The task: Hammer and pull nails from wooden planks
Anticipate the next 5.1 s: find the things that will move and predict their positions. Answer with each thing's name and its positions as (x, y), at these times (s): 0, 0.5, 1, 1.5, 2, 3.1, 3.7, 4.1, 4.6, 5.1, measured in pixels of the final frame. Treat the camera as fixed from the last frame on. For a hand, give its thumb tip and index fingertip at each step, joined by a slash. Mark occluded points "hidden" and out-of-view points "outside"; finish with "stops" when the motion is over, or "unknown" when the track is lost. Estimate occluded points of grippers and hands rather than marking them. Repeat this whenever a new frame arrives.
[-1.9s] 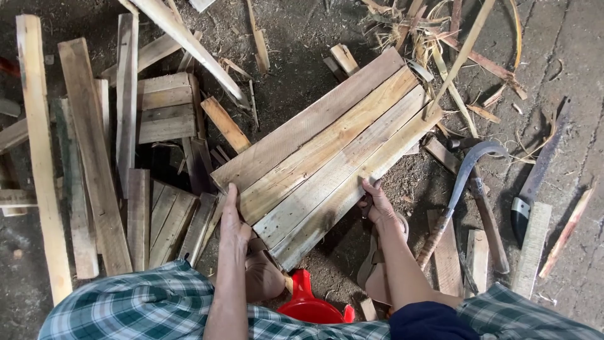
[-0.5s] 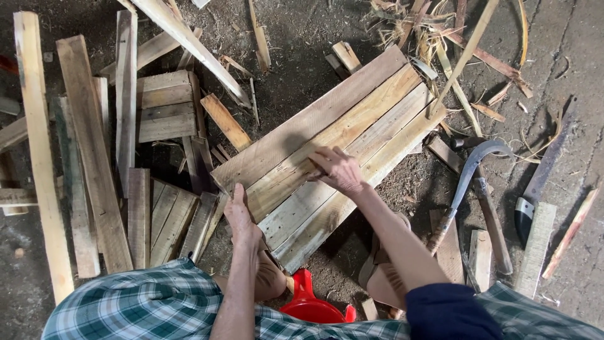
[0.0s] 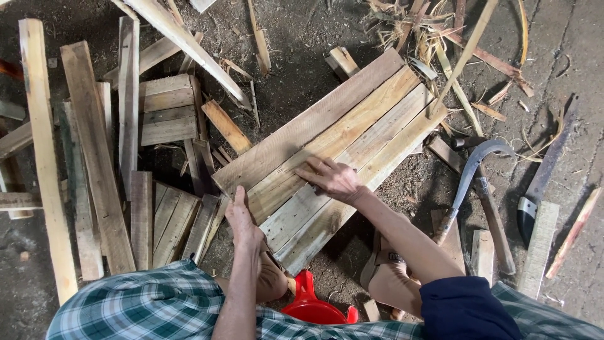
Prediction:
wooden plank panel with cross battens: (326, 159) (325, 160) (324, 164) (327, 163) (330, 160) (331, 163) (329, 163) (327, 168) (327, 168) (339, 164)
small dark piece of sandpaper: (310, 179) (305, 190) (373, 147) (334, 138) (322, 138) (325, 145) (369, 150) (393, 153) (419, 157) (434, 144)
left hand: (235, 199)/(240, 204) (234, 194)/(238, 201) (237, 191)/(244, 198) (254, 183)/(248, 182) (270, 184)/(265, 172) (268, 187)/(261, 175) (254, 187)/(230, 193) (248, 186)/(236, 187) (246, 187)/(240, 196) (261, 209)/(241, 169)
right hand: (309, 193)/(299, 170) (300, 196)/(294, 176) (371, 145)/(378, 130) (315, 152)/(325, 128) (302, 154)/(316, 123) (326, 149)/(315, 132) (365, 131)/(363, 125) (401, 151)/(391, 143) (399, 149)/(397, 140) (416, 140)/(412, 129)

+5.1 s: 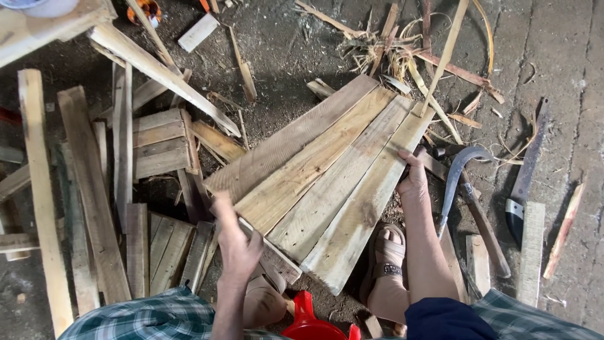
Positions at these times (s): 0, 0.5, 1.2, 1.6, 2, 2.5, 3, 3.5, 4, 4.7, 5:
wooden plank panel with cross battens: (326, 179) (343, 168) (341, 137) (285, 151) (288, 151) (293, 149) (309, 156) (315, 150) stops
yellowish wooden plank: (318, 158) (333, 143) (352, 142) (297, 165) (302, 157) (308, 155) (318, 157) (325, 153) stops
claw hammer: (476, 210) (476, 210) (476, 210) (476, 210) (476, 210) (476, 210) (476, 210) (476, 210) (476, 210) (450, 203) (489, 191)
small dark piece of sandpaper: (415, 154) (458, 124) (434, 5) (334, 51) (446, 65) (309, 186) (372, 193) (425, 198) (396, 213) stops
left hand: (251, 228)/(230, 191) (237, 211)/(252, 202) (281, 221)/(275, 214) (253, 217)/(256, 225) (253, 212)/(242, 219) (257, 213)/(241, 221) (261, 213)/(251, 221) (263, 208)/(255, 212) (261, 214)/(254, 218) (270, 212)/(256, 218) (273, 212)/(261, 220)
right hand: (398, 152)/(393, 142) (427, 126)/(435, 118) (425, 29)/(440, 35) (327, 63)/(344, 74) (429, 88)/(439, 94) (325, 195)/(307, 173) (415, 175)/(418, 175) (420, 205)/(430, 201) (475, 225)/(488, 216) (441, 213)/(447, 211) (475, 219)/(486, 221)

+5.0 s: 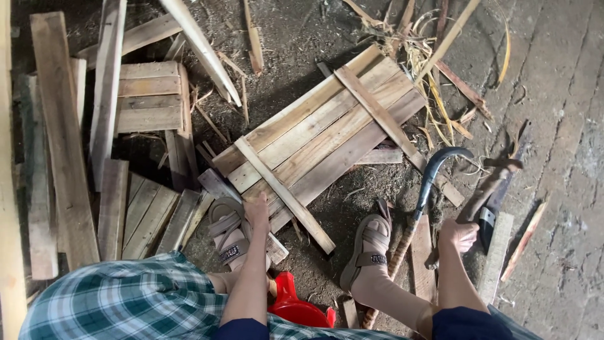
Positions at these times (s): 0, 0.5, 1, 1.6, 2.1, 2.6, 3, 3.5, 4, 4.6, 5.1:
wooden plank panel with cross battens: (319, 137) (320, 136) (322, 134) (331, 137) (328, 131) (325, 129) (328, 128) (330, 131) (321, 135) (328, 136) (328, 136)
claw hammer: (477, 200) (401, 168) (346, 157) (331, 178) (319, 188) (328, 192) (318, 189) (357, 157) (420, 123) (407, 122) (440, 109)
left hand: (263, 193)/(248, 199) (255, 185)/(240, 195) (269, 175)/(259, 171) (258, 135)/(247, 135) (262, 124)/(254, 141) (261, 121)/(254, 138) (261, 124)/(254, 142) (263, 125)/(253, 143) (264, 121)/(251, 139) stops
right hand: (453, 224)/(462, 227) (384, 186)/(388, 186) (344, 200)/(354, 199) (337, 229)/(347, 219) (345, 230)/(349, 224) (345, 232)/(352, 223) (341, 225)/(349, 216) (365, 205)/(371, 199) (396, 172)/(410, 156) (390, 164)/(396, 150) (404, 149)/(411, 136)

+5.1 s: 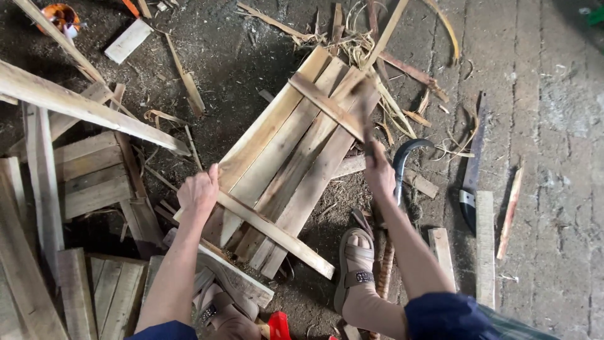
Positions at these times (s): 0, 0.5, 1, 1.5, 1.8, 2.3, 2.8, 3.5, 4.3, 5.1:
wooden plank panel with cross battens: (285, 161) (288, 156) (288, 156) (286, 154) (290, 153) (293, 163) (383, 172) (438, 207) (446, 203) (465, 208)
yellowish wooden plank: (300, 162) (302, 161) (302, 161) (298, 161) (298, 161) (298, 161) (298, 161) (294, 158) (318, 111) (356, 158)
claw hammer: (368, 123) (368, 123) (372, 114) (411, 137) (445, 201) (435, 215) stops
left hand: (219, 168)/(210, 188) (219, 169)/(210, 188) (220, 169)/(213, 188) (222, 169)/(215, 184) (229, 166)/(219, 184) (250, 190)/(234, 187) (402, 268)/(376, 263) (263, 213)/(253, 192) (304, 206)/(303, 185) (360, 229)/(358, 219)
right hand: (361, 156)/(366, 141) (364, 154)/(367, 155) (363, 152)/(373, 136) (395, 156)/(406, 152) (426, 203)/(435, 205) (380, 152)/(387, 148) (366, 142)/(398, 126) (469, 183)/(479, 164) (484, 178)/(491, 158) (508, 194)/(512, 172)

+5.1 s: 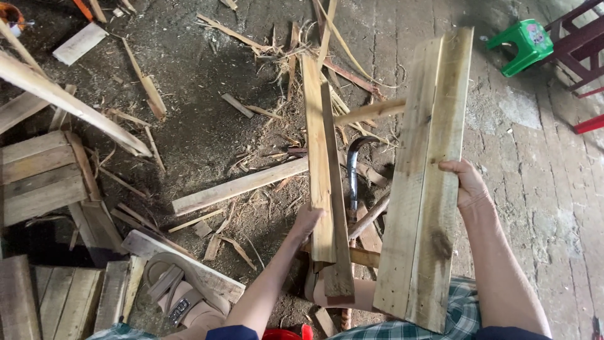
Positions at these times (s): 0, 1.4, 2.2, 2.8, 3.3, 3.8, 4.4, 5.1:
wooden plank panel with cross battens: (411, 184) (258, 146) stops
yellowish wooden plank: (317, 156) (186, 130) (258, 151) (250, 150) (236, 139) (239, 147) (235, 144) (242, 139)
left hand: (325, 216)/(323, 209) (204, 183)/(205, 183) (257, 206)/(237, 203) (248, 247)/(240, 247) (235, 239)/(231, 237) (245, 247)/(239, 254) (253, 239)/(245, 247) (273, 227)/(263, 229)
right hand: (440, 168)/(441, 152) (282, 139)/(284, 136) (266, 200)/(268, 190) (258, 195)/(262, 190) (254, 186)/(256, 178) (284, 189)/(279, 183) (297, 198)/(299, 193) (286, 181)/(285, 183)

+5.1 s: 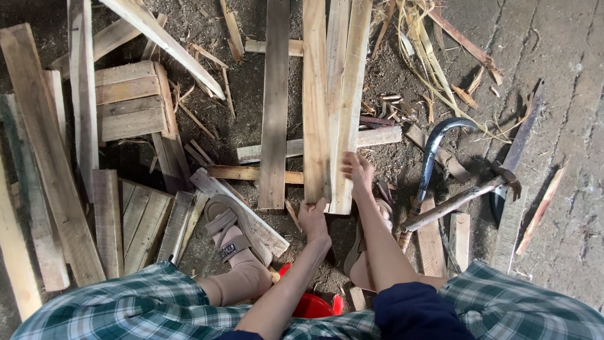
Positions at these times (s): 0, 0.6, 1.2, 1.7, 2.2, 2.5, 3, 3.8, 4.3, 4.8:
yellowish wooden plank: (315, 99) (322, 93) (319, 95) (297, 42) (219, 9) outside (217, 86) (298, 115) (293, 102) (288, 83)
claw hammer: (462, 199) (462, 199) (462, 199) (462, 199) (462, 199) (462, 199) (462, 199) (469, 201) (522, 126) (399, 147)
left hand: (329, 200)/(319, 199) (334, 194)/(324, 197) (326, 194)/(323, 196) (256, 74)/(257, 67) (178, 36)/(180, 32) (187, 67)/(200, 45) (174, 79)/(229, 38) (234, 109)/(225, 50) (262, 76)/(225, 59) (205, 58)/(221, 10)
right hand: (351, 153)/(349, 155) (333, 156)/(328, 152) (330, 157)/(326, 155) (330, 161)/(326, 155) (325, 181)/(326, 180) (330, 180)/(325, 166) (372, 160)/(370, 152) (436, 200)/(443, 209) (450, 150)/(460, 151) (375, 173)/(384, 157)

